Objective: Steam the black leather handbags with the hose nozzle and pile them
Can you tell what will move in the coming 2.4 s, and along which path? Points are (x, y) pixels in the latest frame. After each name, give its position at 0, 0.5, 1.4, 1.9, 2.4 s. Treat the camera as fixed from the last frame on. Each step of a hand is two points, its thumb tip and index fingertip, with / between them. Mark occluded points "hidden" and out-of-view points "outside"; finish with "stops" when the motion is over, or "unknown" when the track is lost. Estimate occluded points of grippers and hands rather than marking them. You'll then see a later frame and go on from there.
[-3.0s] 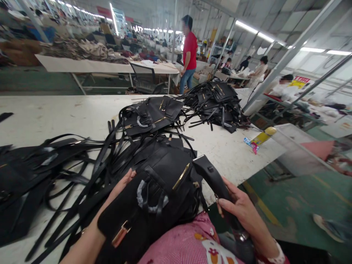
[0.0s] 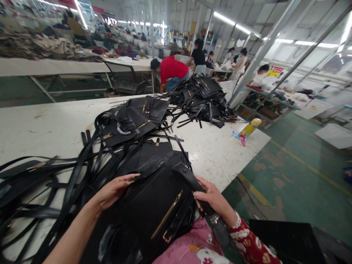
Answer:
black hose nozzle: (191, 181) (177, 172) (173, 171) (190, 171) (196, 174)
black handbag panel with gold zipper: (151, 209) (153, 207) (155, 202) (146, 207) (59, 90)
left hand: (134, 181)/(141, 176) (161, 173)/(165, 168) (157, 174)/(162, 163) (126, 216)/(135, 200) (48, 74)/(2, 47)
right hand: (194, 194)/(191, 175) (183, 185)/(179, 169) (177, 180)/(173, 165) (192, 180)/(193, 167) (197, 183)/(199, 170)

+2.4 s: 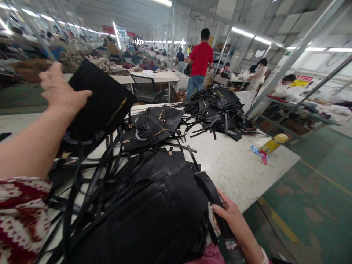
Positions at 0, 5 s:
black handbag panel with gold zipper: (99, 103) outside
left hand: (94, 91)/(69, 72) (92, 171)/(98, 166)

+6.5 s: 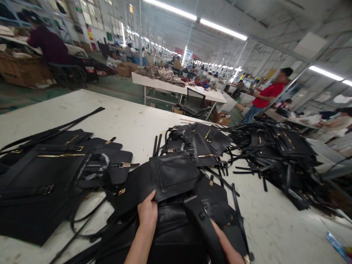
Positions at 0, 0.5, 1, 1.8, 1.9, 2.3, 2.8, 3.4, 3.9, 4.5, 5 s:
black hose nozzle: hidden (172, 205) (170, 207) (182, 215) (175, 224) (169, 222) (222, 207) (209, 191) (215, 182) (234, 205) (242, 200)
black handbag panel with pocket and straps: (157, 182) (154, 186) (158, 185) (161, 188) (162, 188) (160, 189) (164, 189) (162, 188) (162, 188) (172, 186) (184, 195)
left hand: (154, 189)/(149, 189) (155, 198)/(148, 192) (156, 200)/(149, 193) (156, 202)/(154, 198) (156, 203)/(156, 202) (158, 205)/(157, 206) (189, 211)/(189, 201) (203, 205)/(203, 198) (200, 206)/(202, 198) (192, 162)/(191, 155) (206, 168)/(203, 170)

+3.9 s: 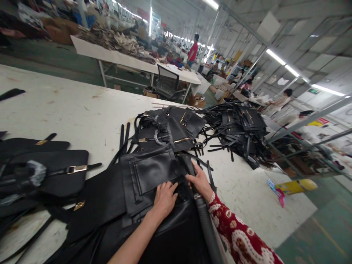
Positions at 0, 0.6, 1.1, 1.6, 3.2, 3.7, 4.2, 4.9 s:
black hose nozzle: (189, 168) (207, 186) (213, 184) (219, 192) (238, 189) (258, 214) (234, 252) outside
black handbag panel with pocket and straps: (132, 187) (143, 180) (146, 190) (145, 193) (147, 199) (138, 124) (108, 120) (108, 120)
black handbag panel with pocket and straps: hidden hidden hidden hidden hidden outside outside (186, 250)
left hand: (176, 194)/(178, 185) (165, 151)/(164, 144) (178, 156)/(175, 159) (186, 170)/(185, 169) (179, 185)/(178, 187) (189, 94)/(179, 89) (195, 222)/(197, 213) (198, 232)/(194, 209)
right hand: (187, 177)/(189, 161) (209, 199)/(209, 178) (220, 209)/(214, 175) (228, 220)/(219, 178) (238, 211)/(237, 178) (260, 237)/(259, 206) outside/(232, 233) outside/(259, 251)

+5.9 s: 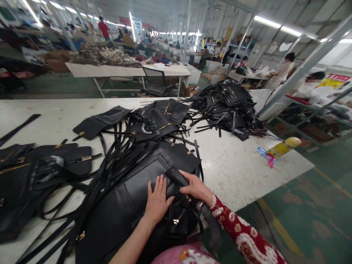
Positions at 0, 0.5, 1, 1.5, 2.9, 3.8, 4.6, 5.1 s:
black hose nozzle: (180, 180) (173, 168) (160, 167) (120, 201) (170, 203) (169, 174) (168, 181) (177, 174)
black handbag panel with pocket and straps: (135, 198) (133, 204) (125, 208) (112, 220) (120, 227) (135, 212) (137, 218) (143, 222)
left hand: (171, 196)/(167, 180) (172, 206)/(173, 189) (136, 225)/(131, 215) (136, 234)/(136, 225) unknown
right hand: (181, 191)/(177, 171) (172, 173)/(168, 163) (155, 180)/(155, 162) (120, 213)/(114, 199) (177, 224)/(171, 193) (166, 187)/(169, 164) (170, 202)/(171, 173) (178, 193)/(181, 166)

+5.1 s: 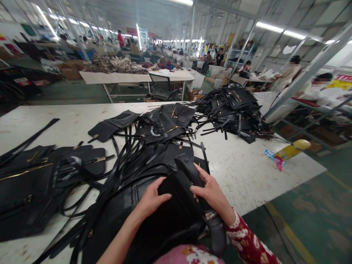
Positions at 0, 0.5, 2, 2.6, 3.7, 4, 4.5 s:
black hose nozzle: (191, 172) (231, 182) (174, 199) (140, 263) (134, 217) (110, 240) hidden
black handbag panel with pocket and straps: (159, 216) hidden (97, 249) (97, 249) (97, 249) (97, 249) hidden
black handbag panel with zipper and buckle: hidden hidden (136, 222) (137, 214) (126, 237) (126, 229) hidden
right hand: (192, 189)/(193, 165) (229, 194)/(234, 175) (165, 209)/(167, 182) outside/(134, 250) (135, 235)/(127, 208) (119, 251)/(107, 229) unknown

